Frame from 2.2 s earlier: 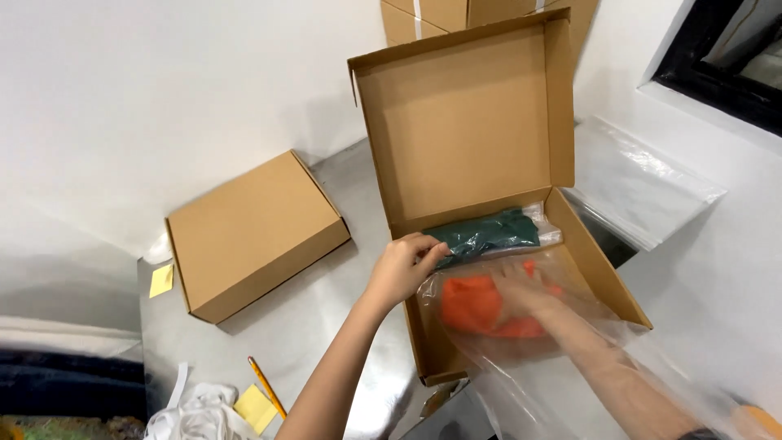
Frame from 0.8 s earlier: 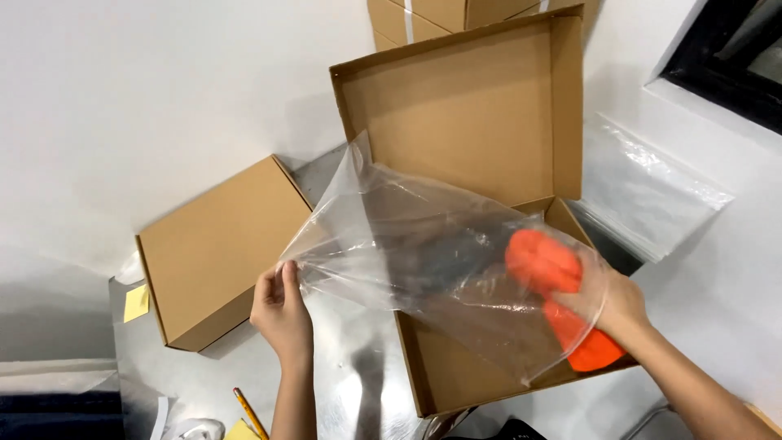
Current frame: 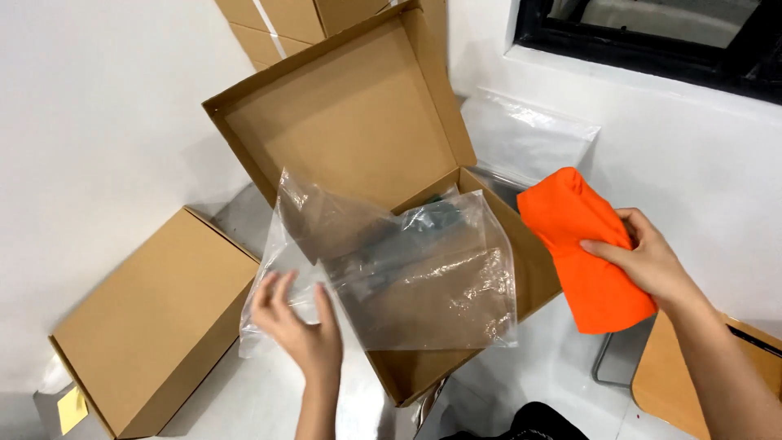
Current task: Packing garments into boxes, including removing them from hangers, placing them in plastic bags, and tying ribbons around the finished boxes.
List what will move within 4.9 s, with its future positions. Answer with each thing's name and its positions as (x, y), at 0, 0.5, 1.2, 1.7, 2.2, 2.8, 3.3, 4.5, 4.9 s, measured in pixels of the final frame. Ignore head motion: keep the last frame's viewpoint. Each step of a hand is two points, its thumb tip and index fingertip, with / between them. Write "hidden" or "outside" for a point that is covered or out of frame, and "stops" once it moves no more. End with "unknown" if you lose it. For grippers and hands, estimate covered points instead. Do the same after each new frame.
orange polo shirt with navy collar: (584, 251) (645, 328) outside outside outside outside outside outside outside
left hand: (318, 284)/(294, 273) (644, 326)/(596, 267) outside outside outside outside outside outside outside
right hand: (585, 242)/(600, 227) (663, 353)/(673, 281) outside outside outside outside outside outside outside

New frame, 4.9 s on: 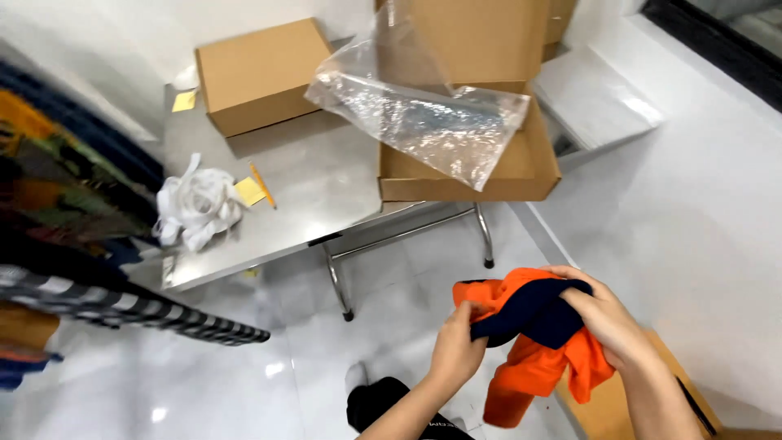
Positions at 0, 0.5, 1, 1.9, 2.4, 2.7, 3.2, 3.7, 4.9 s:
orange polo shirt with navy collar: (534, 332) (367, 345) outside outside (151, 418) (141, 403) (169, 380) (164, 377) outside
silver wire hanger: hidden outside outside outside (77, 308) (139, 271) (144, 248) (161, 297) (127, 420)
left hand: (475, 338)/(487, 312) (280, 331)/(283, 315) outside outside (79, 424)/(82, 429) (93, 397)/(88, 406) (98, 351)/(109, 363) outside outside
right hand: (561, 293)/(535, 274) (403, 291)/(398, 307) (206, 307)/(211, 327) outside (151, 310)/(152, 314) (158, 251)/(151, 259) (103, 244)/(149, 255) (112, 268)/(146, 280) (130, 409)/(170, 393)

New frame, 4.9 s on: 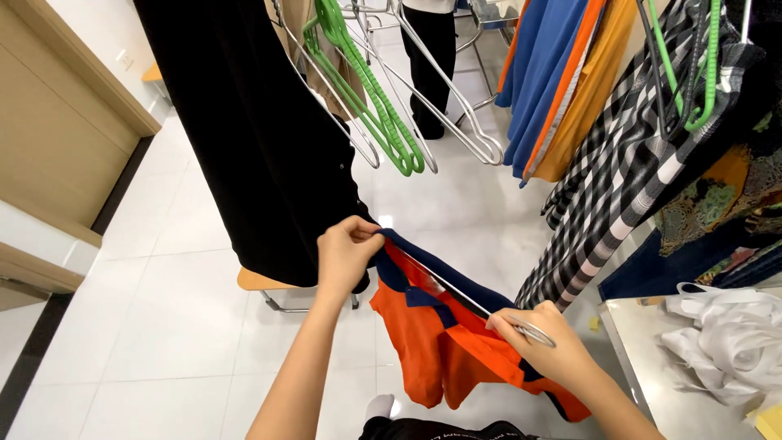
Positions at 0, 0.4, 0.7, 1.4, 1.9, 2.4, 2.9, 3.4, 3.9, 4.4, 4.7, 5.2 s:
orange polo shirt with navy collar: (455, 336) hidden hidden hidden hidden outside (600, 406) (536, 402) outside (484, 374) hidden (734, 199)
silver wire hanger: (489, 313) (494, 298) (513, 302) (578, 335) (546, 345) (539, 337) (532, 313) (444, 275) (449, 299) (445, 278) (502, 283) (581, 209)
left hand: (379, 239)/(381, 234) (458, 304)/(452, 302) (436, 260)/(429, 261) (430, 239)/(409, 267) (418, 232)/(382, 258) (448, 268)/(446, 263) (470, 315)/(441, 299) (399, 283)/(371, 284) (407, 308)/(368, 313) (405, 287)/(358, 296) (461, 282)/(431, 272) (550, 233)/(554, 204)
right hand: (498, 316)/(505, 346) (494, 291)/(489, 315) (517, 300)/(509, 321) (576, 330)/(566, 349) (543, 341)/(542, 368) (542, 334)/(535, 353) (612, 297)/(582, 292) (586, 306)/(568, 316) (652, 273)/(662, 321) (636, 303)/(630, 288) (598, 368)/(573, 355) (613, 315)/(599, 294)

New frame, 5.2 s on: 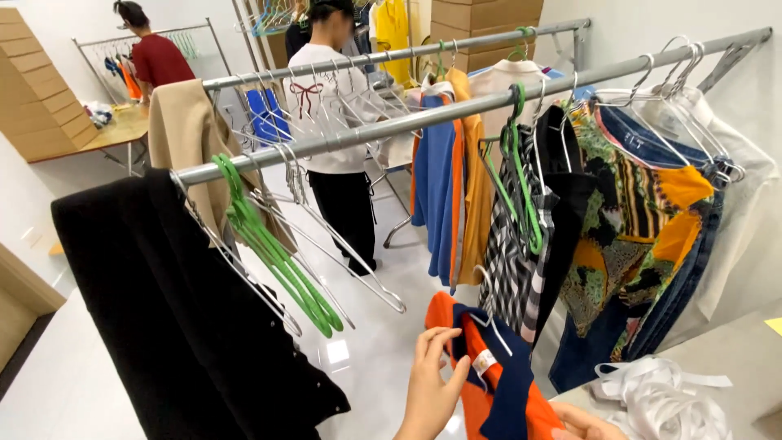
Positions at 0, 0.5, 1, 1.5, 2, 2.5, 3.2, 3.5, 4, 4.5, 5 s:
orange polo shirt with navy collar: (495, 385) (452, 212) (457, 209) hidden hidden hidden hidden hidden hidden hidden hidden
silver wire hanger: (491, 325) (488, 129) (491, 149) hidden hidden hidden hidden hidden hidden hidden hidden
left hand: (466, 360)/(463, 332) (463, 359)/(472, 353) (463, 390)/(476, 392) outside outside unknown
right hand: (548, 427)/(532, 406) (498, 200)/(490, 189) (510, 268)/(518, 240) outside unknown

